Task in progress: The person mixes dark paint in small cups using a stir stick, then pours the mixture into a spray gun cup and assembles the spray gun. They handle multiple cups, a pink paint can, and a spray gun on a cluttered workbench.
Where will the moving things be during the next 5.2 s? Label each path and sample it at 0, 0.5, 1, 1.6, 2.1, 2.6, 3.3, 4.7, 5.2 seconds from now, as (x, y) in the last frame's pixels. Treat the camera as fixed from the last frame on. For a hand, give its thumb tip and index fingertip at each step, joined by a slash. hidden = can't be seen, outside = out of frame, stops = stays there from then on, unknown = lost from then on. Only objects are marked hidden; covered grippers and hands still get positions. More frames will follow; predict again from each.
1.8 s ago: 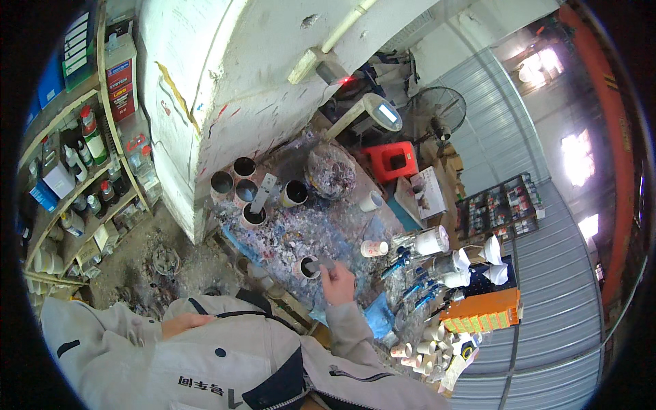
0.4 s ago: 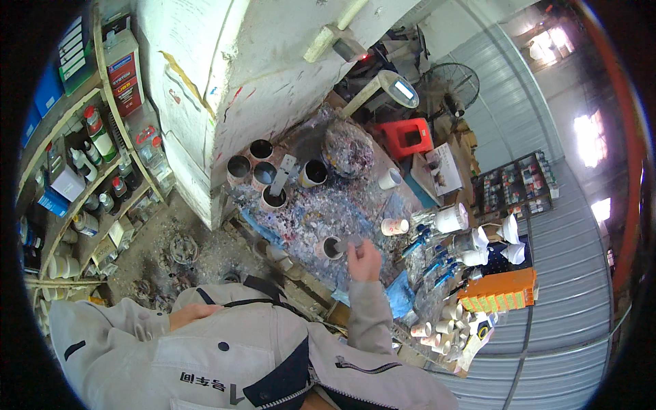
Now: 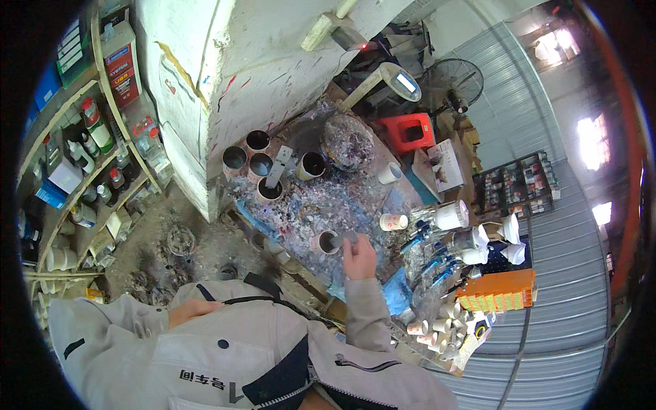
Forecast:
left hand: (216, 316)/(228, 313) (220, 315)/(230, 314) (216, 315)/(225, 311) (204, 304)/(211, 301) (200, 306)/(207, 299) (193, 304)/(199, 295) (181, 314)/(189, 304) (196, 321)/(202, 323) (198, 353)/(201, 344)

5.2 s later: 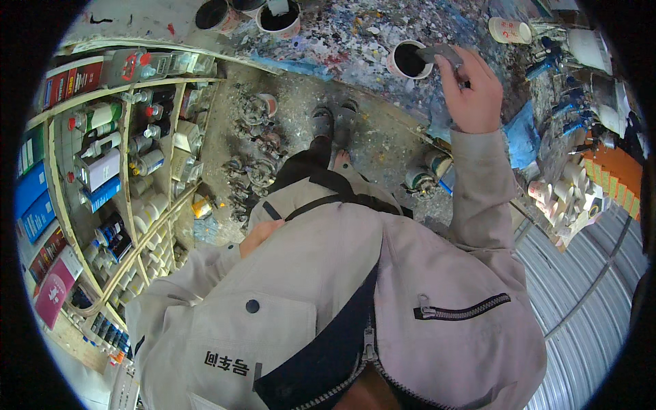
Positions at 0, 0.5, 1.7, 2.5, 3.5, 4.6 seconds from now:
white paper cup with red print: (410, 60) (410, 60) (410, 60) (410, 60) (423, 55) (443, 68)
flat metal stir stick: (436, 54) (435, 53) (428, 56) (437, 63) (469, 52) (493, 63)
left hand: (281, 237)/(287, 223) (272, 252)/(273, 233) (223, 189)/(234, 162) (374, 74)/(379, 35) (410, 81)/(417, 39) (425, 88)/(441, 53)
right hand: (440, 61)/(448, 47) (434, 58)/(445, 45) (426, 61)/(429, 48) (435, 71)/(440, 61) (481, 61)/(480, 52) (501, 72)/(507, 67)

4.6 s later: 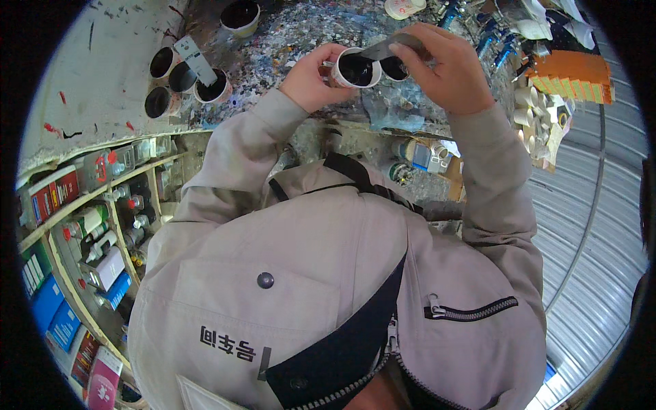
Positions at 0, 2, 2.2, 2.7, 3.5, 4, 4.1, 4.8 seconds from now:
white paper cup with red print: (356, 70) (397, 63) (413, 56) (405, 54) (389, 61) (409, 63) (418, 64) (478, 66)
flat metal stir stick: (387, 47) (436, 52) (451, 47) (445, 33) (429, 52) (456, 64) (459, 63) (506, 74)
left hand: (351, 93)/(351, 57) (387, 88)/(384, 52) (402, 79)/(399, 43) (399, 81)/(390, 44) (383, 87)/(376, 47) (403, 91)/(400, 49) (409, 89)/(406, 50) (465, 84)/(464, 49)
right hand: (396, 51)/(401, 44) (441, 59)/(443, 50) (458, 52)/(459, 43) (458, 27)/(450, 29) (477, 49)/(459, 36) (495, 77)/(487, 78) (496, 80)/(487, 80) (529, 78)/(517, 69)

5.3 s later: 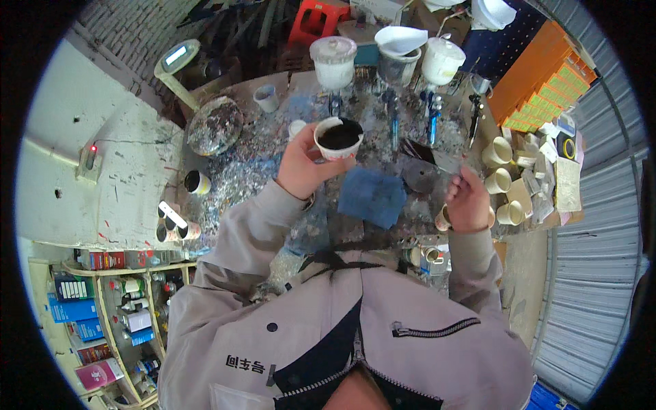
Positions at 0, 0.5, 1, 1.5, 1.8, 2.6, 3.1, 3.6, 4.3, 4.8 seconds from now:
white paper cup with red print: (338, 138) (360, 23) (368, 23) (392, 28) (393, 31) (386, 19) (389, 22) (387, 28) (392, 26) (401, 31)
flat metal stir stick: (433, 158) (497, 207) (502, 235) (502, 238) (501, 235) (499, 236) (499, 236) (506, 196) (438, 35) (436, 36)
left hand: (351, 164)/(339, 127) (365, 43)/(352, 24) (357, 29)/(369, 8) (377, 17)/(404, 20) (384, 20)/(406, 22) (370, 6)/(394, 8) (375, 11)/(395, 13) (377, 27)/(396, 18) (380, 27)/(395, 14) (388, 28)/(407, 19)
right hand: (466, 167)/(461, 170) (520, 228)/(514, 226) (519, 256)/(514, 252) (518, 258)/(514, 254) (517, 256)/(513, 252) (516, 255)/(512, 255) (516, 255)/(513, 254) (525, 217)/(518, 212) (436, 44)/(439, 44) (436, 49)/(438, 51)

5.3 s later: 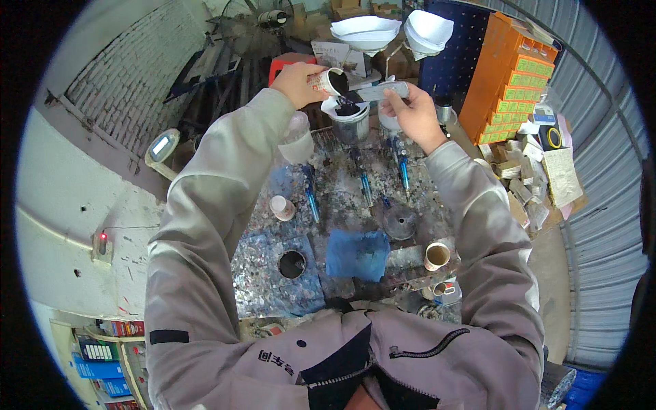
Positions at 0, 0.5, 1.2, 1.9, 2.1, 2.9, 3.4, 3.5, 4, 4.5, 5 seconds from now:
white paper cup with red print: (329, 82) (337, 86) (317, 90) (243, 252) (214, 285) (202, 324) (212, 302) (214, 295) (217, 289) (220, 285) (226, 287)
flat metal stir stick: (375, 93) (366, 90) (348, 76) (261, 221) (231, 225) (206, 244) (196, 250) stops
white paper cone paint filter: (345, 106) (345, 106) (345, 106) (345, 106) (345, 106) (345, 106) (345, 106) (352, 100) (357, 86) (343, 85) (207, 268)
left hand: (325, 97)/(325, 73) (325, 92)/(336, 72) (324, 108)/(313, 87) (259, 261)/(243, 242) (232, 290)/(216, 277) (216, 326)/(202, 318) (223, 307)/(208, 295) (225, 301)/(212, 288) (232, 298)/(217, 282) (238, 297)/(223, 279) (241, 297)/(223, 281)
right hand: (385, 91)/(383, 94) (376, 92)/(377, 90) (383, 60)/(379, 67) (288, 197)/(286, 201) (248, 205)/(248, 211) (201, 232)/(213, 227) (312, 117)/(318, 122) (359, 109)/(363, 106) (365, 103)/(368, 97) (356, 112)/(358, 109) (229, 280)/(222, 277)

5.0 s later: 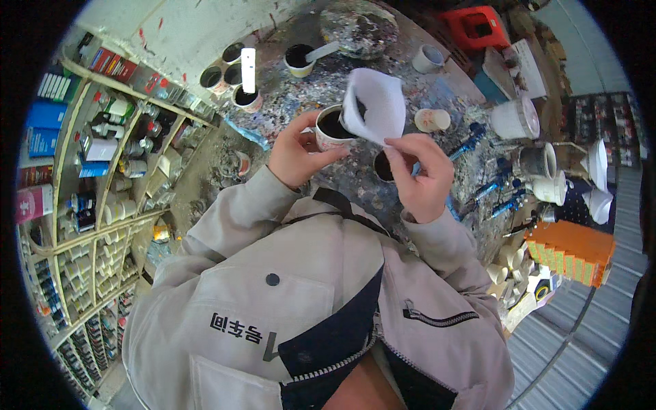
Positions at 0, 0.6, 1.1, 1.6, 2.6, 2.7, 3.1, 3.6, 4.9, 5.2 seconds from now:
white paper cup with red print: (335, 129) (249, 126) (301, 44) (305, 49) stops
white paper cone paint filter: (372, 106) (312, 47) stops
blue spray gun with gray cup: (521, 164) (521, 164) (521, 164) (521, 164) (522, 153) (522, 149) (540, 188) (485, 269) (418, 392) (410, 395)
round gray spray cup lid: (471, 229) (471, 229) (471, 229) (471, 229) (477, 231) (490, 251) (491, 311) (466, 307) (384, 405) outside
left hand: (340, 155)/(331, 116) (255, 144)/(238, 116) (286, 46)/(302, 27) (291, 41)/(313, 17) (527, 177)/(526, 138) (528, 172)/(527, 134) (535, 211)/(556, 182) (470, 279)/(517, 253) (396, 391)/(439, 397) (392, 396)/(426, 398)
right hand: (390, 150)/(390, 140) (321, 94)/(322, 79) (352, 189)/(351, 180) (409, 233)/(411, 228) (468, 247)/(495, 222) (486, 272)/(504, 244) (503, 332)/(506, 296) (478, 328)/(485, 293) outside/(400, 408) outside

